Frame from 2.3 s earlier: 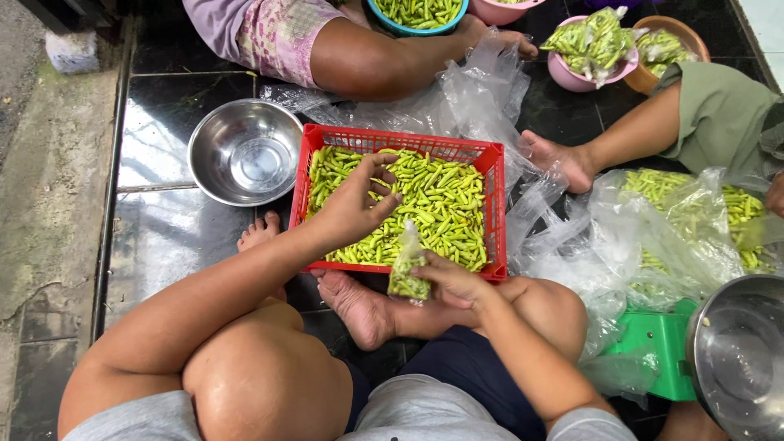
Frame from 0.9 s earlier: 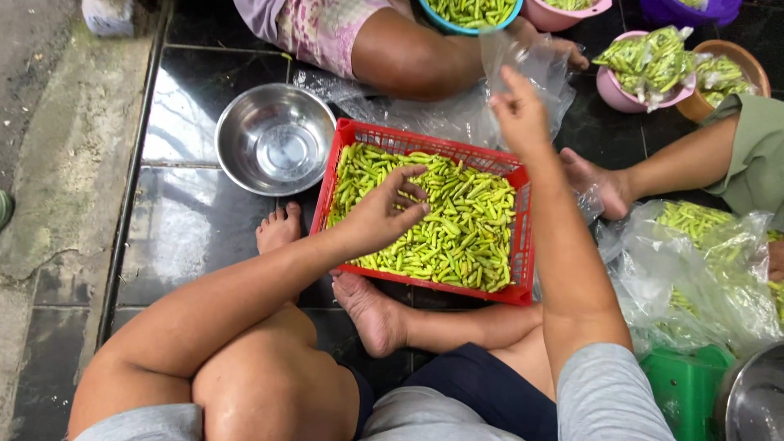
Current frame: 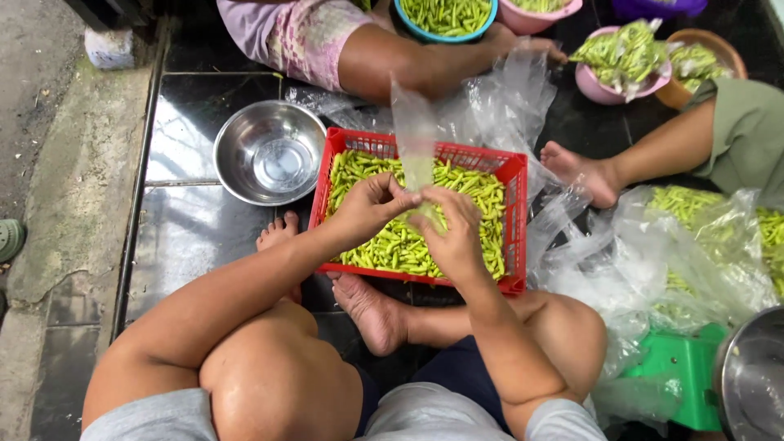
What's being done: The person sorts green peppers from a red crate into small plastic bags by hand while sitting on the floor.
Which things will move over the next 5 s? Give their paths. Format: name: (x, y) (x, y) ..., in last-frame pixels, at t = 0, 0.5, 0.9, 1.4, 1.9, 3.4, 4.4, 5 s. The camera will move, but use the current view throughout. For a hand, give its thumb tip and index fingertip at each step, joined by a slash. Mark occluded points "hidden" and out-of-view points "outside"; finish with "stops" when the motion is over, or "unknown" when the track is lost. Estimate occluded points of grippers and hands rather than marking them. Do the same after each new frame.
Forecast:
small clear plastic bag: (414, 141) (422, 225) (463, 195) (428, 202) (414, 206) (414, 234) (398, 224) (351, 190)
left hand: (418, 198)/(402, 204) (416, 204)/(411, 214) (401, 210)/(396, 210) (418, 212)/(415, 219) (412, 218)/(410, 211) (404, 228)/(392, 231) (410, 256)/(421, 185) (367, 213)/(356, 183)
right hand: (409, 216)/(420, 193) (419, 230)/(428, 217) (417, 230)/(423, 233) (435, 220)/(430, 219) (408, 234)/(423, 214) (425, 239)/(413, 239) (399, 230)/(393, 227) (394, 228)/(392, 211)

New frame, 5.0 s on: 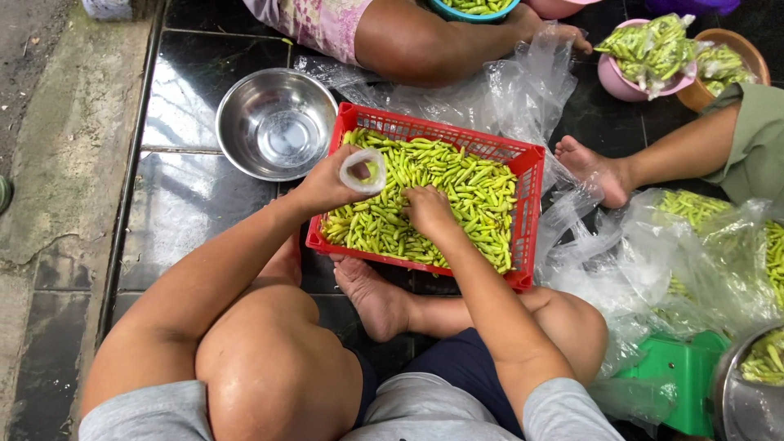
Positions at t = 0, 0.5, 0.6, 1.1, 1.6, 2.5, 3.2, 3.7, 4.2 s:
small clear plastic bag: (363, 172) (381, 189) (382, 191) (382, 189) (387, 193) stops
left hand: (378, 197)/(368, 165) (385, 213)/(381, 182) (384, 213)/(381, 184) (386, 211)/(383, 182) (389, 216)/(390, 188) stops
right hand: (401, 214)/(400, 196) (427, 194)/(425, 181) (429, 179)/(425, 166) (450, 211)/(450, 195) (446, 221)/(448, 204) (420, 178)/(418, 166) (384, 227)/(392, 221) (387, 211)/(397, 204) (394, 200)/(399, 178)

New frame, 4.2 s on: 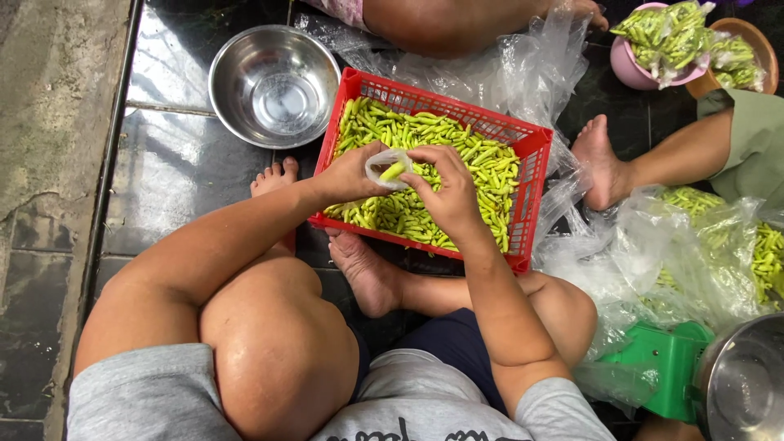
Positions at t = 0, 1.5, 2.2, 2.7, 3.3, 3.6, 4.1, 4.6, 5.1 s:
small clear plastic bag: (390, 170) (395, 171) (394, 172) (393, 174) (397, 176) (395, 168) (408, 162) (411, 181) (405, 178)
left hand: (393, 194)/(390, 163) (400, 193)/(396, 165) (396, 195)/(395, 165) (397, 196)/(395, 167) (400, 199)/(398, 169) (403, 194)/(401, 161) (393, 142)/(395, 135) (405, 170)/(406, 158) (399, 168)/(392, 160)
right hand: (402, 174)/(409, 150) (433, 187)/(440, 153) (458, 188)/(448, 159) (438, 204)/(440, 196) (418, 174)/(419, 156) (412, 193)/(412, 175) (429, 173)/(430, 164) (415, 183)/(419, 180) (429, 179)/(426, 158)

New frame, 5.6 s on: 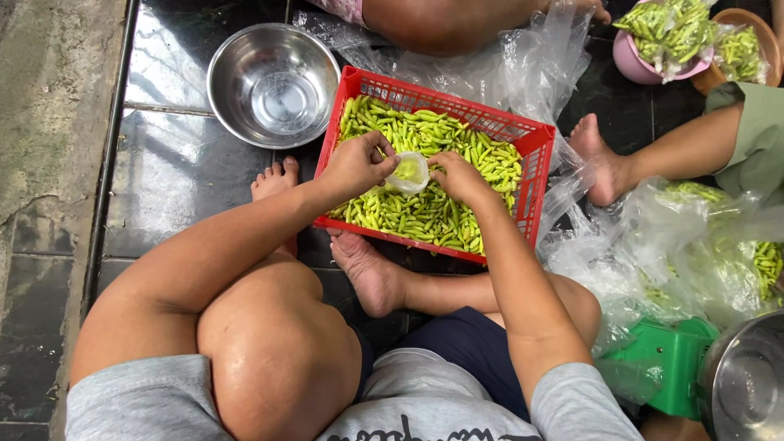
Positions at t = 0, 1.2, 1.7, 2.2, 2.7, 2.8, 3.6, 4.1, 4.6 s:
small clear plastic bag: (408, 173) (407, 169) (401, 176) (398, 169) (403, 172) (402, 171) (400, 168) (400, 167) (389, 170)
small bunch of green peppers: hidden hidden hidden hidden hidden hidden hidden (445, 146) (401, 157)
left hand: (399, 166)/(394, 161) (387, 166)/(398, 168) (395, 168)/(398, 140) (395, 170)/(384, 171) (394, 173)/(385, 173) (393, 173)/(385, 172) (392, 170)/(385, 168) (391, 168)/(383, 166) (381, 166)/(375, 166)
right hand: (430, 174)/(426, 164) (416, 194)/(423, 171) (411, 173)/(405, 168) (407, 169)/(390, 164) (408, 201)/(415, 171) (407, 199)/(421, 173) (432, 193)/(431, 171) (437, 165)/(435, 136) (404, 173)/(389, 152)

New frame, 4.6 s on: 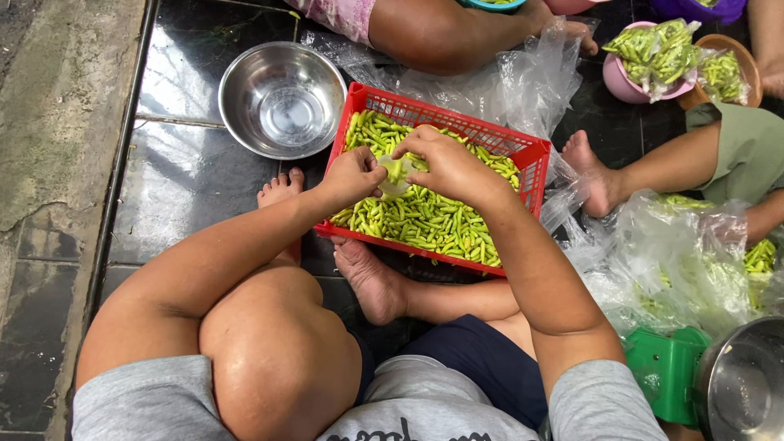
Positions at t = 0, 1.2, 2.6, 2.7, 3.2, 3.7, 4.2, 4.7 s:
small clear plastic bag: (393, 178) (397, 177) (391, 182) (391, 183) (392, 178) (409, 151) (406, 148) (432, 168)
left hand: (386, 174)/(379, 174) (389, 178)/(382, 177) (388, 177)/(379, 177) (388, 176)/(380, 176) (383, 171)/(376, 172) (402, 145)/(392, 129) (410, 112)/(401, 95) (415, 200)/(421, 176)
right hand: (408, 179)/(394, 159) (424, 232)/(420, 195) (403, 180)/(384, 161) (403, 171)/(383, 151) (407, 173)/(406, 160) (425, 142)/(423, 129) (428, 139)/(429, 129) (507, 128)/(508, 116)

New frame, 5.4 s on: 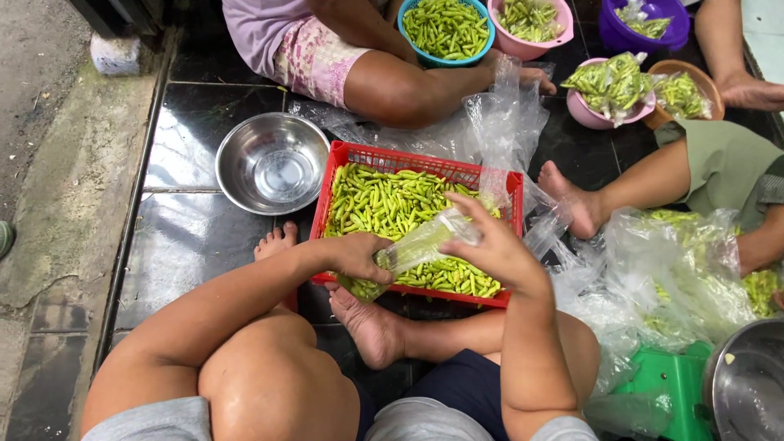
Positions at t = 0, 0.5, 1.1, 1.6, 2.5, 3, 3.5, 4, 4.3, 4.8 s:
small clear plastic bag: (402, 255) (402, 270) (404, 270) (391, 275) (398, 237) (424, 202) (374, 195) (384, 270) (405, 239) (412, 234)
left hand: (391, 283)/(391, 265) (386, 292)/(389, 276) (380, 292)/(386, 273) (381, 285)/(384, 269) (396, 272)/(388, 260) (394, 205)/(391, 225) (353, 174)/(387, 193) (386, 277)/(417, 221) (392, 247)/(418, 202) (402, 209)/(384, 163)
right hand: (438, 248)/(446, 189) (463, 264)/(440, 226) (475, 242)/(447, 236) (467, 275)/(444, 273) (582, 196)/(571, 185) (420, 186)/(418, 205) (390, 237)/(381, 209) (389, 247)/(387, 240) (393, 237)/(392, 223) (403, 228)/(400, 215)

